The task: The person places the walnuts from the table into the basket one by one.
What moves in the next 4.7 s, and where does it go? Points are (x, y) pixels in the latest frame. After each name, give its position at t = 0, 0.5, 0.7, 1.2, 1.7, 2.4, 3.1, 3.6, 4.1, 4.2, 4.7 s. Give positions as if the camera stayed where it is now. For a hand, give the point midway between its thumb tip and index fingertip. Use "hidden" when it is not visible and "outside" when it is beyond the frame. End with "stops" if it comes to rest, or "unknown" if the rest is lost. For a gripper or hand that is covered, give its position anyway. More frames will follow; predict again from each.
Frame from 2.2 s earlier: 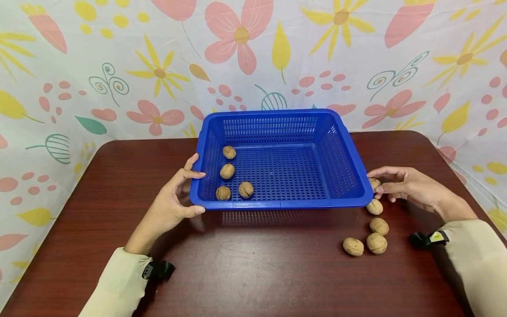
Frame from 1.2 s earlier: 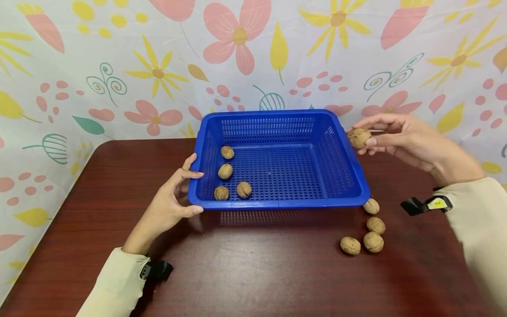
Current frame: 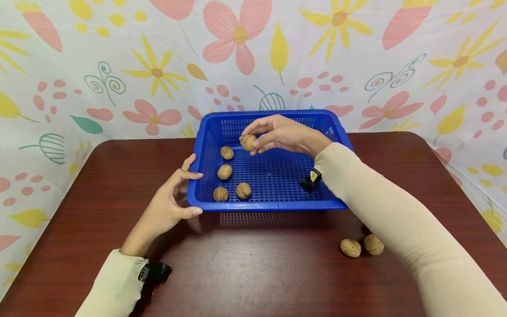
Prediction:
walnut: (249, 142) (245, 166) stops
walnut: (371, 208) (371, 208) (371, 208) (371, 208) (371, 208) (371, 208) (371, 208) (370, 206) (375, 200) (379, 196) (374, 143)
right hand: (256, 140) (251, 165) (250, 167) (248, 170) (252, 157) (352, 127) (395, 195) (380, 201) (384, 198) (388, 193) (385, 140)

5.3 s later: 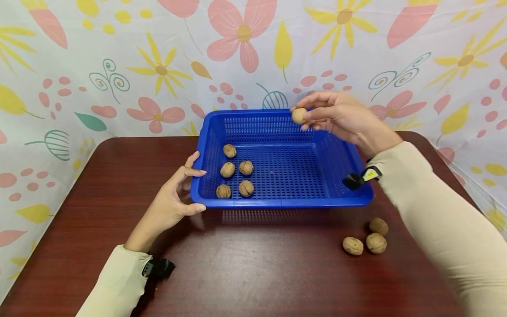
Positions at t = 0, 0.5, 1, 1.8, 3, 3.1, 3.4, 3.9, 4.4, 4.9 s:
walnut: (299, 115) (262, 127) (251, 145) (246, 150) stops
walnut: (379, 226) (379, 226) (379, 226) (379, 226) (379, 226) (379, 226) (379, 226) (379, 226) (377, 226) (394, 205)
right hand: (307, 111) (270, 123) (257, 142) (252, 147) (396, 158) (403, 172) (403, 209) (389, 221) (386, 223) (405, 202)

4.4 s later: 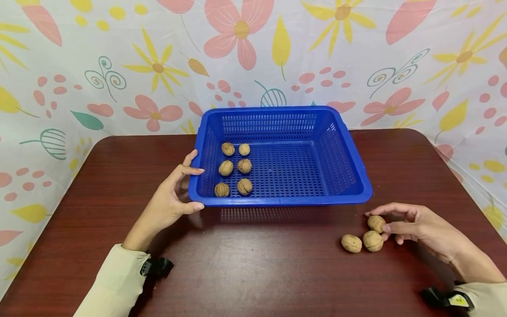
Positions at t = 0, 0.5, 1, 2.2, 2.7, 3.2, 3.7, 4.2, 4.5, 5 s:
walnut: (376, 224) (393, 203) (383, 153) (262, 161) (266, 181) stops
right hand: (386, 220) (404, 199) (394, 149) (269, 159) (270, 180) (271, 182) (281, 152) (360, 148) (403, 182) (395, 230)

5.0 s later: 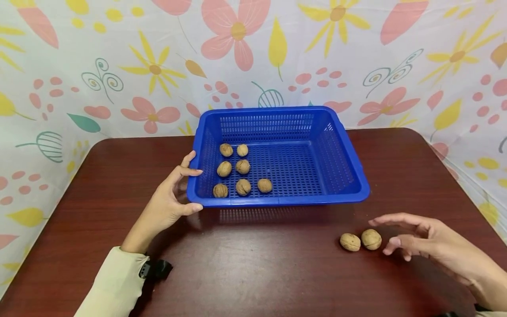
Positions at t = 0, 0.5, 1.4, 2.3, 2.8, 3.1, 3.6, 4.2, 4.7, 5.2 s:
walnut: (371, 240) (371, 240) (386, 224) (314, 129) (266, 125) (258, 137) (261, 160) (261, 165) stops
right hand: (392, 228) (379, 236) (395, 222) (321, 127) (272, 122) (265, 135) (266, 159) (267, 162) (282, 131) (354, 144)

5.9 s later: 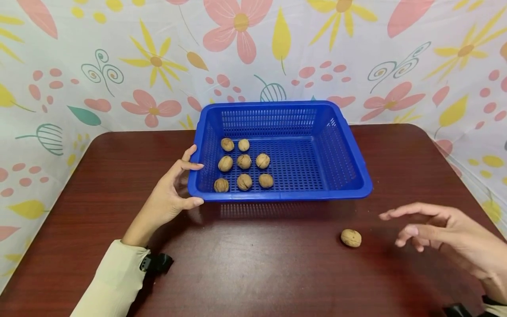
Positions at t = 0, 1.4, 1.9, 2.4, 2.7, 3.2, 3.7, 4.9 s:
walnut: (351, 238) (350, 240) (353, 230) (341, 164) (308, 124) (275, 120) (266, 132) (261, 142)
right hand: (407, 220) (357, 239) (362, 225) (349, 162) (316, 123) (283, 116) (273, 130) (268, 140)

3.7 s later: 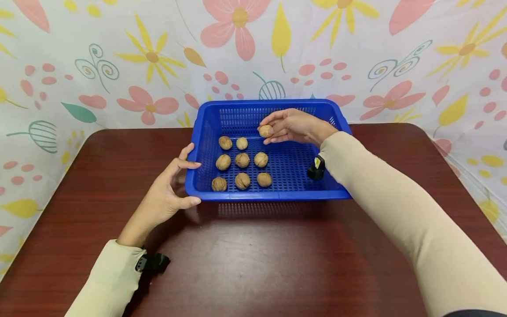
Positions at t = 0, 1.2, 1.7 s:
walnut: (265, 130) (259, 141) (260, 141)
right hand: (272, 129) (267, 139) (267, 135)

